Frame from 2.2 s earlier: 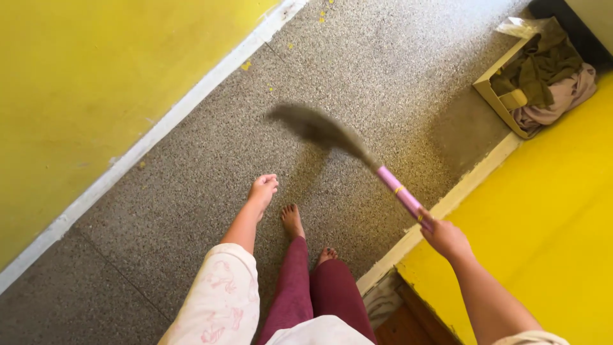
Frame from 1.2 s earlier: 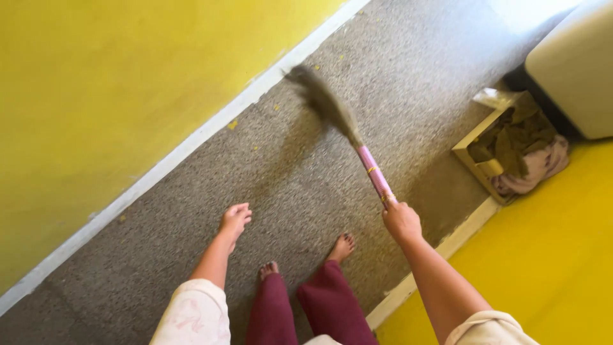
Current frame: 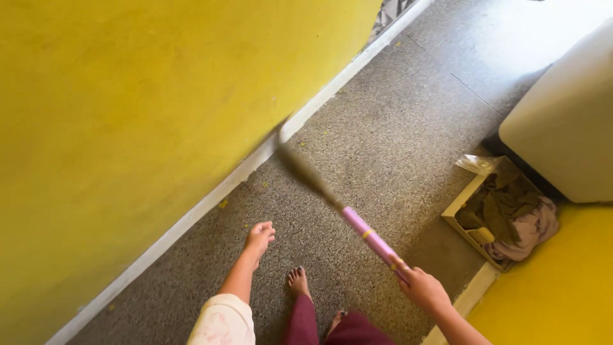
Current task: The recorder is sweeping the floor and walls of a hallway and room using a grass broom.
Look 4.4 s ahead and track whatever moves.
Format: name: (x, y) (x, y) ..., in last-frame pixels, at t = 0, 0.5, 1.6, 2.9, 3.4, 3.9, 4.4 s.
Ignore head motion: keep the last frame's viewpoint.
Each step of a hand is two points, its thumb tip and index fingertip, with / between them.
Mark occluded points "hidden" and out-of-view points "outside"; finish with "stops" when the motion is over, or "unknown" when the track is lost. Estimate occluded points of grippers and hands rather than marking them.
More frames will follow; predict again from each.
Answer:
grass broom with pink and green handle: (342, 208) (389, 156) (420, 239) (472, 168) (446, 141) (439, 173) outside
left hand: (272, 230)/(272, 224) (285, 211)/(285, 208) (362, 197)/(359, 195) (372, 196)/(369, 191) (360, 165)/(360, 166) (376, 181)/(377, 181) (369, 221)/(371, 220)
right hand: (400, 281)/(394, 257) (413, 228)/(416, 221) (483, 296)/(477, 286) (510, 245)/(508, 235) (443, 225)/(457, 205) (414, 263)/(434, 247) outside

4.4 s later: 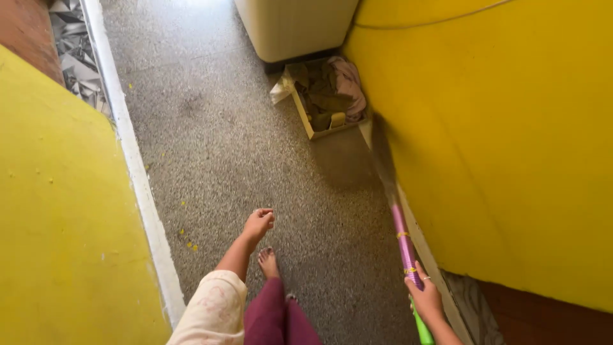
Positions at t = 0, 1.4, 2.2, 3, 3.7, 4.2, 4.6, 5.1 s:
grass broom with pink and green handle: (395, 203) (258, 148) (237, 97) (199, 87) (163, 127) (149, 25) (172, 62) (203, 96)
left hand: (272, 216)/(273, 211) (191, 185)/(196, 185) (189, 170)/(193, 169) (188, 160)/(191, 159) (156, 160)/(161, 159) (142, 150)/(146, 149) (142, 137)/(144, 136) (172, 115)/(175, 117)
right hand: (404, 280)/(415, 260) (268, 193)/(277, 180) (255, 132)/(263, 121) (233, 125)/(240, 116) (186, 158)/(191, 155) (210, 76)/(202, 54) (252, 87)/(237, 68) (263, 78)/(258, 81)

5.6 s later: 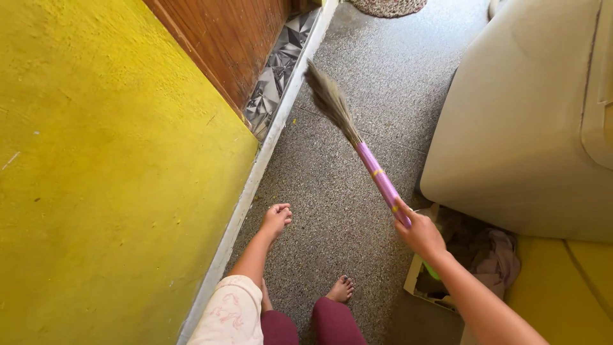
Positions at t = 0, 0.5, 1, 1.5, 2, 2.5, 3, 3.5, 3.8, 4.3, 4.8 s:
grass broom with pink and green handle: (359, 144) (357, 240) (369, 139) (328, 179) (322, 133) (340, 106) (320, 106) (328, 59) (335, 33) (324, 7) (340, 22)
left hand: (288, 209)/(290, 206) (298, 203)/(300, 200) (292, 194)/(293, 191) (287, 171)/(290, 170) (270, 157)/(273, 156) (272, 139)/(275, 139) (299, 113)/(301, 115) (297, 116)/(297, 116) (292, 92)/(294, 94) (280, 64)/(282, 66) (294, 52)/(297, 57)
right hand: (395, 223)/(396, 196) (437, 291)/(437, 282) (395, 203)/(397, 182) (376, 225)/(370, 206) (353, 202)/(352, 184) (355, 177)/(359, 168) (362, 145)/(365, 148) (365, 118)/(366, 109) (349, 82)/(350, 75) (327, 58)/(334, 51) (333, 66)/(343, 61)

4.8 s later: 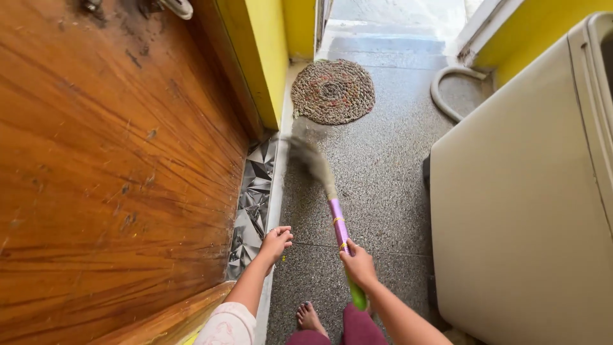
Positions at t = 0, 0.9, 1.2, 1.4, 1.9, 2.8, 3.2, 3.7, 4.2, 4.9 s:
grass broom with pink and green handle: (332, 198) (359, 194) (338, 225) (356, 203) (356, 212) (411, 229) (415, 179) (422, 288) (422, 132) (423, 286)
left hand: (287, 230)/(290, 228) (305, 221)/(306, 219) (308, 223)/(309, 221) (300, 226)/(302, 223) (299, 225)/(300, 224) (310, 228)/(311, 226) (318, 219)/(319, 217) (341, 213)/(342, 211) (344, 195)/(344, 194) (377, 154)/(379, 156)
right hand: (342, 254)/(347, 239) (379, 275)/(384, 256) (358, 281)/(358, 266) (366, 278)/(371, 260) (374, 269)/(374, 258) (437, 284)/(436, 281) (448, 260)/(444, 243) outside (426, 195)/(433, 180) outside

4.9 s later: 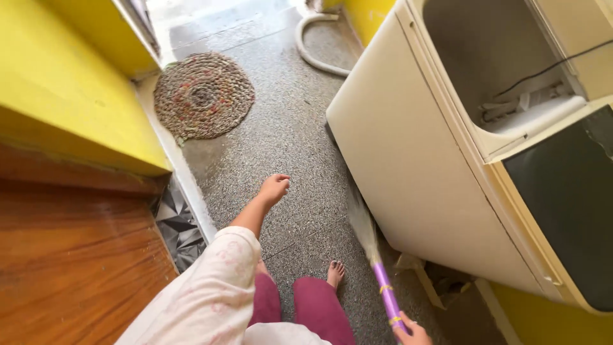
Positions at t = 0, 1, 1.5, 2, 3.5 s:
grass broom with pink and green handle: (377, 263) (309, 134) (305, 76) (224, 77) outside
left hand: (288, 181)/(290, 178) (210, 144)/(213, 142) (230, 95)/(234, 95) (191, 84)/(195, 84) (161, 40)/(166, 43)
right hand: (393, 325)/(399, 309) (303, 166)/(307, 162) (309, 125)/(316, 121) (220, 111)/(230, 107) (217, 15)/(227, 10)

